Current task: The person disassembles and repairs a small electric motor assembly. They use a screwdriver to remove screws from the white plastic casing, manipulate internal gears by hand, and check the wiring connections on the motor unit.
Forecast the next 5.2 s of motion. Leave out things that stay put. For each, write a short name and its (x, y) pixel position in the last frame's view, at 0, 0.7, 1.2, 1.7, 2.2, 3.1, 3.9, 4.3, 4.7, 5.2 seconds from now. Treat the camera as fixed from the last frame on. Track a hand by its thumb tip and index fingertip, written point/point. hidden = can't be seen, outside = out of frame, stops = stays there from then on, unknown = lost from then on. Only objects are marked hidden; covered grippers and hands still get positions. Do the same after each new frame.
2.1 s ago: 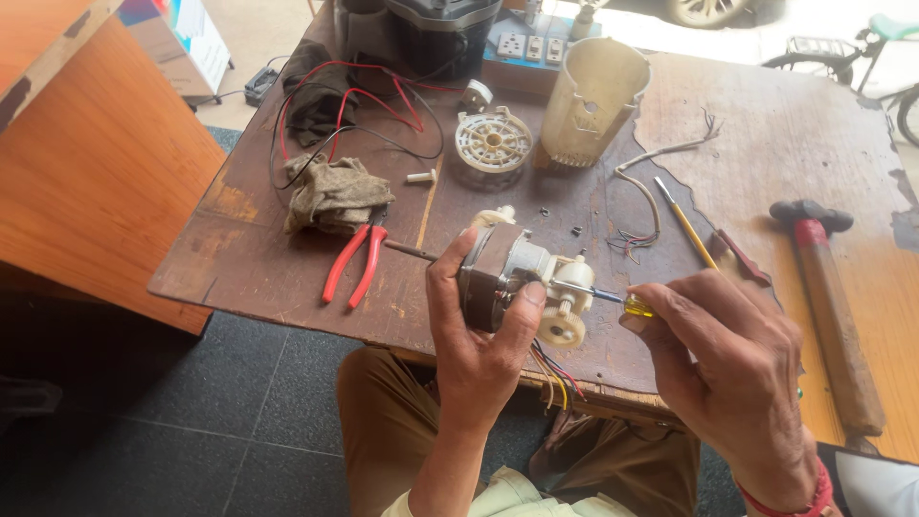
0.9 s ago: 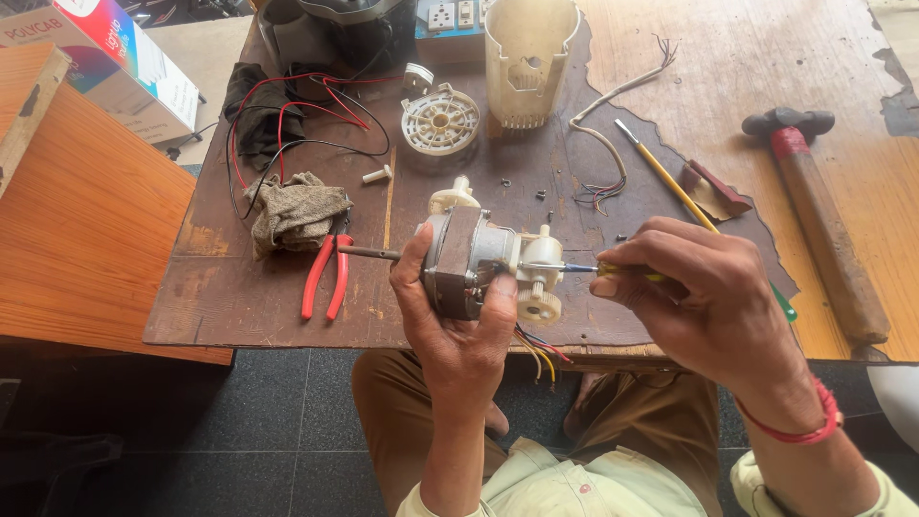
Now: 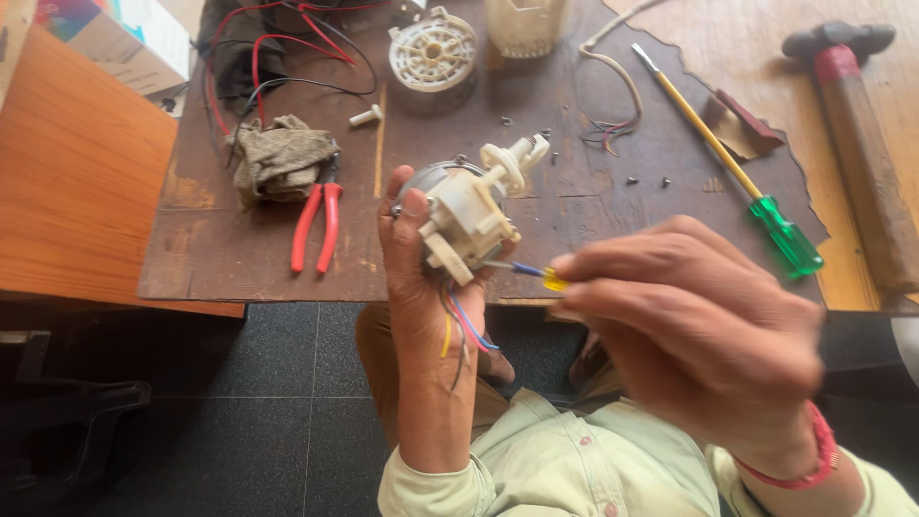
electric motor with white plastic gearbox: (459, 218) (465, 215) (452, 198) (465, 223) (450, 226) (427, 219) (437, 217) stops
small yellow-handled screwdriver: (556, 279) (531, 271) (516, 266) (545, 265) (548, 266) (582, 211) (590, 213) (577, 209) (582, 226) (579, 221)
left hand: (406, 206)/(399, 175) (409, 202)/(402, 169) (405, 199)/(392, 166) (434, 226)/(397, 173) (446, 235)/(390, 178) (471, 247)/(363, 191) (470, 246)/(379, 197) (464, 240)/(374, 185) (467, 246)/(376, 190) (462, 243)/(367, 190)
right hand: (576, 304)/(579, 288) (535, 301)/(489, 280) (549, 318)/(531, 284) (602, 297)/(570, 270) (591, 290)/(571, 270) (611, 205)/(591, 188) (591, 240)/(607, 223) (573, 227)/(569, 169) (576, 246)/(600, 232) (575, 230)/(587, 210)

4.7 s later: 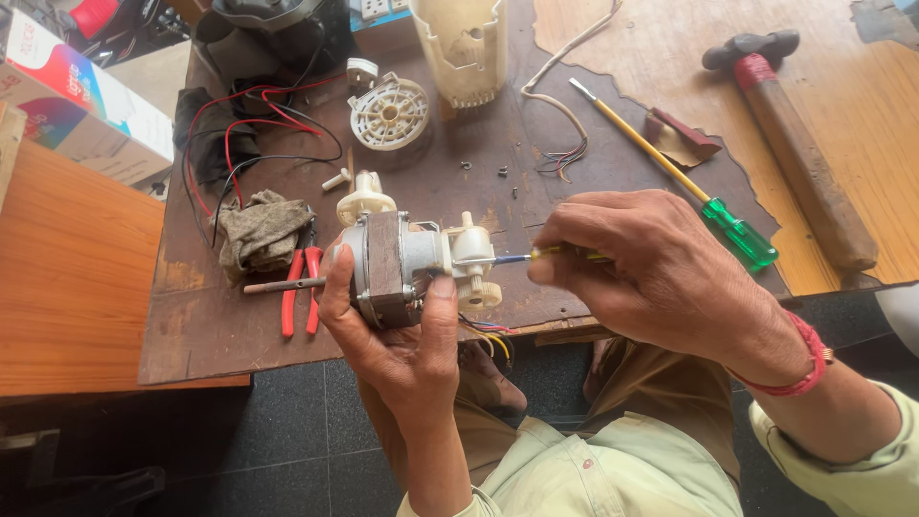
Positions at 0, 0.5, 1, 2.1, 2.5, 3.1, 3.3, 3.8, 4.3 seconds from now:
electric motor with white plastic gearbox: (412, 263) (410, 266) (408, 267) (407, 266) (415, 259) (369, 258) (360, 271) (318, 297) (326, 286)
small yellow-handled screwdriver: (540, 256) (536, 251) (533, 252) (525, 263) (542, 263) (665, 201) (650, 217) (667, 200) (671, 204)
left hand: (441, 288)/(347, 251) (436, 286)/(341, 251) (434, 286)/(343, 250) (433, 287)/(343, 247) (447, 287)/(365, 245) (357, 270)/(298, 244) (330, 309)/(293, 247) (300, 334)/(249, 303) (311, 328)/(267, 298)
right hand: (539, 275)/(557, 259) (535, 260)/(540, 241) (545, 257)/(535, 233) (544, 265)/(524, 241) (545, 270)/(547, 258) (677, 211)/(673, 183) (654, 224)/(657, 212) (671, 203)/(674, 194) (671, 209)/(674, 196)

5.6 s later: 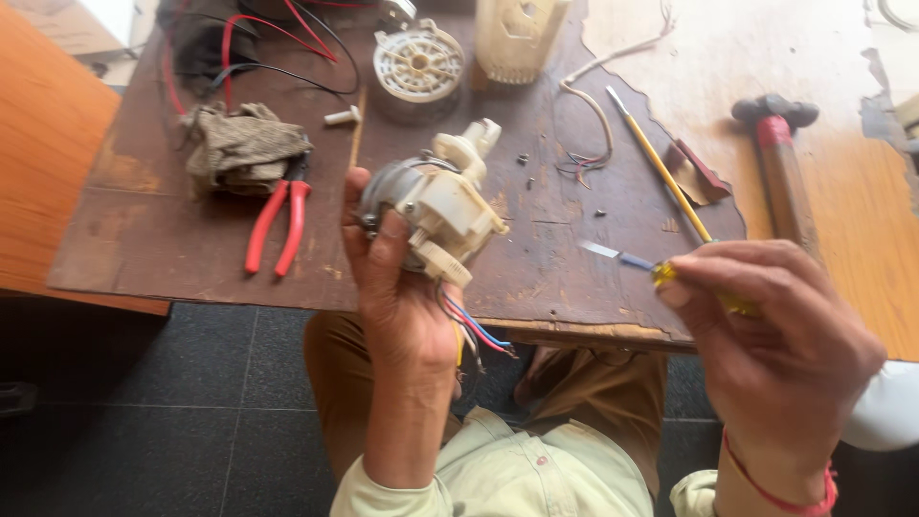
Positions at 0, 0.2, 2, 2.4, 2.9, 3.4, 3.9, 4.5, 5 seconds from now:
electric motor with white plastic gearbox: (431, 213) (427, 226) (305, 273) (316, 292) hidden hidden hidden hidden (326, 155)
small yellow-handled screwdriver: (665, 273) (600, 292) hidden (599, 246) stops
left hand: (390, 223)/(355, 181) (382, 228)/(353, 185) (221, 328)/(262, 287) (367, 228)/(405, 203) (640, 102)/(673, 94) (820, 118)/(846, 121) (901, 187)/(915, 193) (820, 171)/(822, 171) (500, 68)/(500, 63)
right hand: (665, 280)/(683, 258) (617, 297)/(622, 272) unknown

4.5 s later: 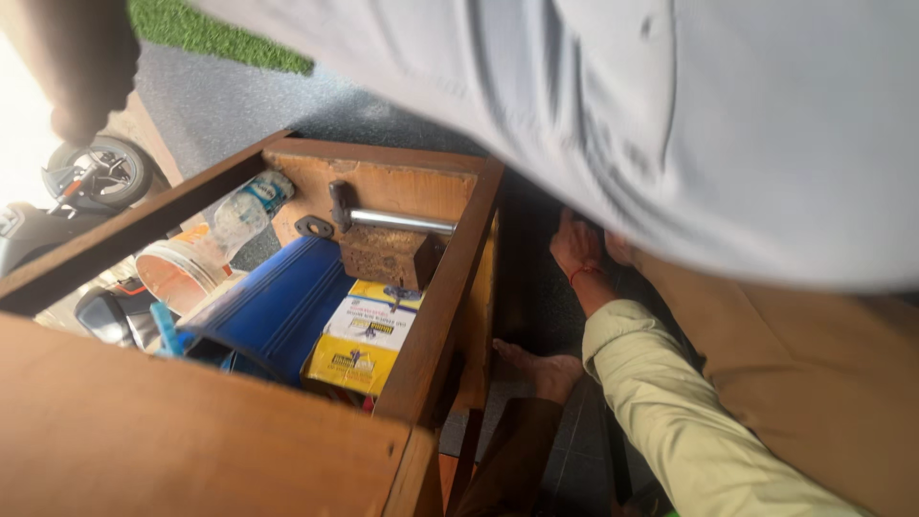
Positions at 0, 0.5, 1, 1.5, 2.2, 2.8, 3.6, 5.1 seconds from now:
left hand: (510, 315)/(506, 295) (250, 512)/(241, 486) outside outside outside outside outside outside
right hand: (556, 236)/(557, 227) (569, 435)/(562, 437) outside outside outside outside outside outside

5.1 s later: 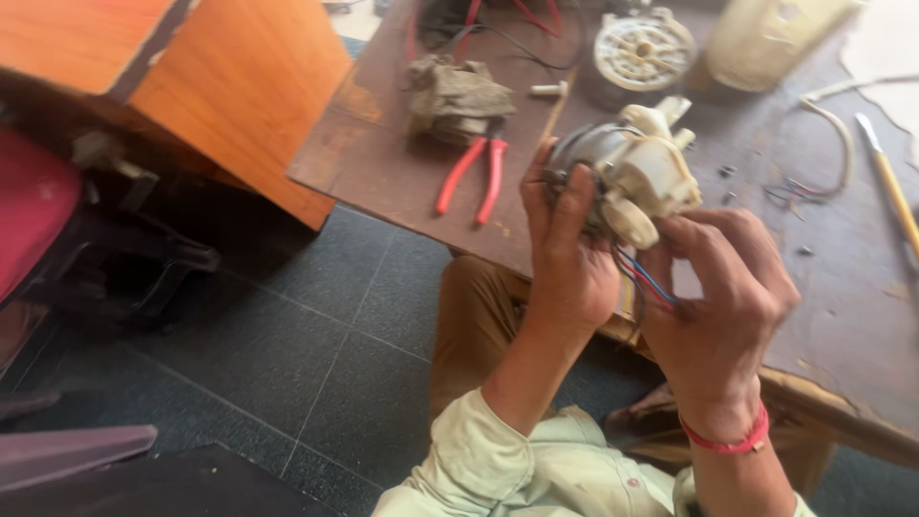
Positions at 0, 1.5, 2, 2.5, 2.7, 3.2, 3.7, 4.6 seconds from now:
electric motor with white plastic gearbox: (626, 175) (586, 160) (570, 164) (592, 181) (597, 182) (595, 182) (595, 181) (581, 187)
small yellow-handled screwdriver: (753, 236) (753, 236) (820, 256) (784, 263) (702, 249) (654, 214) (645, 214) (825, 220)
left hand: (575, 180)/(556, 146) (530, 166)/(561, 137) (518, 168)/(553, 139) (532, 179)/(574, 154) (537, 182)/(581, 157) (531, 182)/(575, 156) (531, 180)/(577, 156) (528, 183)/(560, 158)
right hand: (658, 233)/(661, 225) (806, 275)/(825, 252) (861, 272)/(843, 248) (827, 257)/(849, 229) (802, 260)/(808, 230) (721, 208)/(723, 180) (700, 205)/(711, 178) (851, 230)/(893, 224)

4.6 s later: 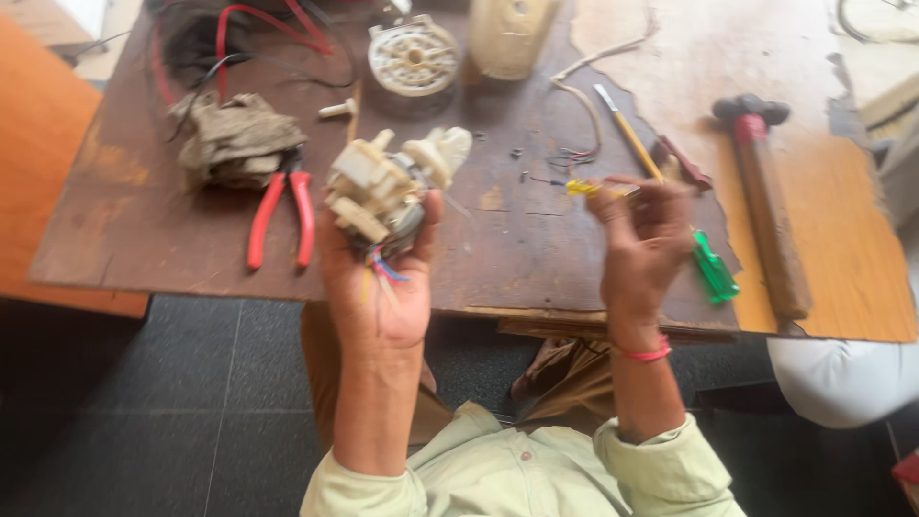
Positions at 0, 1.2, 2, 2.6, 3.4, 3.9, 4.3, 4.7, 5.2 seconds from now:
electric motor with white plastic gearbox: (381, 194) (395, 192) (410, 194) (402, 193) (396, 193) (399, 191) (408, 195) (395, 182) (390, 182)
small yellow-handled screwdriver: (582, 188) (564, 225) stops
left hand: (324, 200)/(353, 168) (328, 202)/(373, 175) (349, 204)/(373, 186) (340, 195)/(364, 162) (333, 197)/(387, 165) (337, 190)/(379, 160) (348, 194)/(363, 152) (334, 191)/(362, 163) (324, 191)/(322, 162)
right hand: (601, 192)/(624, 182) (416, 230)/(410, 211) (424, 240)/(424, 223) (434, 249)/(435, 226) (420, 248)/(428, 221) (428, 246)/(432, 223) (432, 246)/(435, 222) (416, 259)/(423, 215) (412, 238)/(413, 225)

